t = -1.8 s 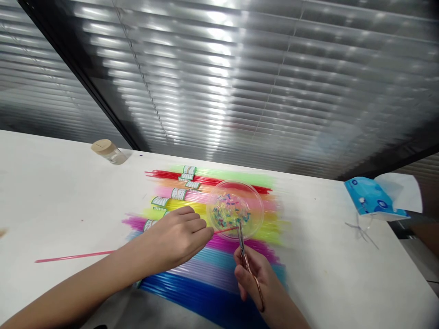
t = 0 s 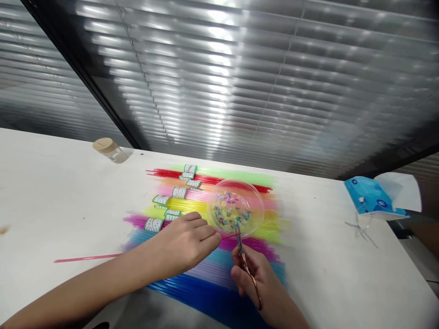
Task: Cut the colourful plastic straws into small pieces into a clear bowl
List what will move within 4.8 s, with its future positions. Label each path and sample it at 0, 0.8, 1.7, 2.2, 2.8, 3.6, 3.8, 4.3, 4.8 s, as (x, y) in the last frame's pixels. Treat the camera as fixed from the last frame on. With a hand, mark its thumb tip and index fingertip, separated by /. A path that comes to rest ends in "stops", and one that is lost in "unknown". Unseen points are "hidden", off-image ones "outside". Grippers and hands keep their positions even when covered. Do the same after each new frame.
left hand: (213, 237)/(216, 243) (219, 239)/(220, 235) (213, 233)/(215, 239) (214, 233)/(218, 237) (212, 230)/(217, 232) (215, 237)/(222, 239) (216, 237)/(223, 238) (211, 230)/(216, 231) (214, 236)/(221, 239)
right hand: (227, 266)/(235, 272) (228, 262)/(236, 268) (230, 264)/(237, 270) (229, 262)/(236, 269) (232, 260)/(238, 269) (228, 264)/(237, 270) (228, 263)/(236, 269) (233, 255)/(240, 265) (230, 262)/(236, 268)

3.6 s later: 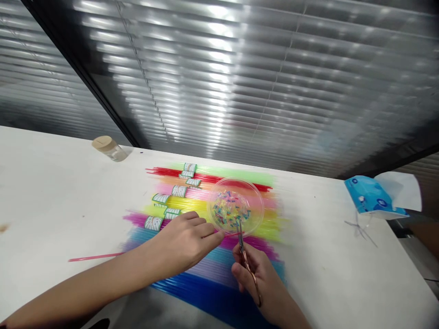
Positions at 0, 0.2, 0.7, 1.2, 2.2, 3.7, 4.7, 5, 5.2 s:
left hand: (215, 236)/(221, 238) (215, 235)/(222, 237) (210, 229)/(216, 229) (213, 234)/(220, 238) (213, 231)/(214, 234) (212, 234)/(221, 235) (214, 235)/(223, 235) (212, 232)/(219, 231) (213, 235)/(220, 235)
right hand: (228, 263)/(236, 268) (228, 262)/(236, 268) (233, 253)/(239, 264) (229, 260)/(235, 266) (235, 255)/(237, 264) (227, 264)/(237, 269) (227, 261)/(236, 267) (231, 258)/(237, 266) (224, 268)/(236, 271)

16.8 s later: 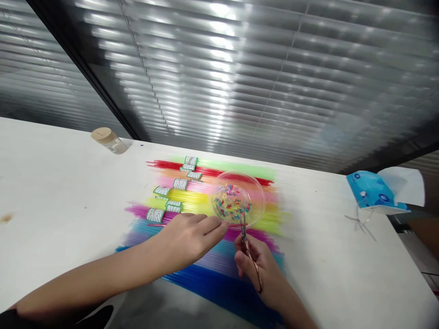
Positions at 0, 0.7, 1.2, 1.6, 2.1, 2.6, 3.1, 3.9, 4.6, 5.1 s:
left hand: (215, 230)/(227, 226) (209, 220)/(221, 218) (213, 227)/(225, 225) (215, 227)/(226, 224) (216, 227)/(226, 223) (214, 225)/(225, 221) (215, 230)/(225, 227) (213, 226)/(227, 222) (217, 233)/(229, 228) (217, 232)/(230, 224)

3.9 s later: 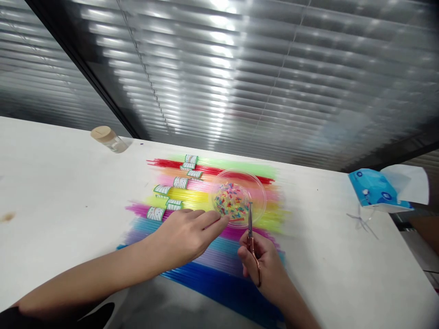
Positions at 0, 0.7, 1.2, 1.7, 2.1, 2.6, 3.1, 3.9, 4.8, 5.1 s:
left hand: (213, 224)/(227, 220) (217, 231)/(229, 226) (217, 231)/(230, 223) (221, 234)/(233, 228) (215, 225)/(223, 222) (213, 222)/(223, 221) (216, 227)/(226, 225) (214, 223)/(225, 222) (217, 230)/(228, 227) (218, 231)/(228, 228)
right hand: (233, 246)/(242, 256) (230, 252)/(240, 258) (228, 256)/(240, 260) (227, 255)/(240, 260) (231, 246)/(242, 255) (235, 248)/(241, 254) (233, 249)/(241, 255) (236, 249)/(242, 257) (232, 253)/(240, 258) (230, 250)/(240, 258)

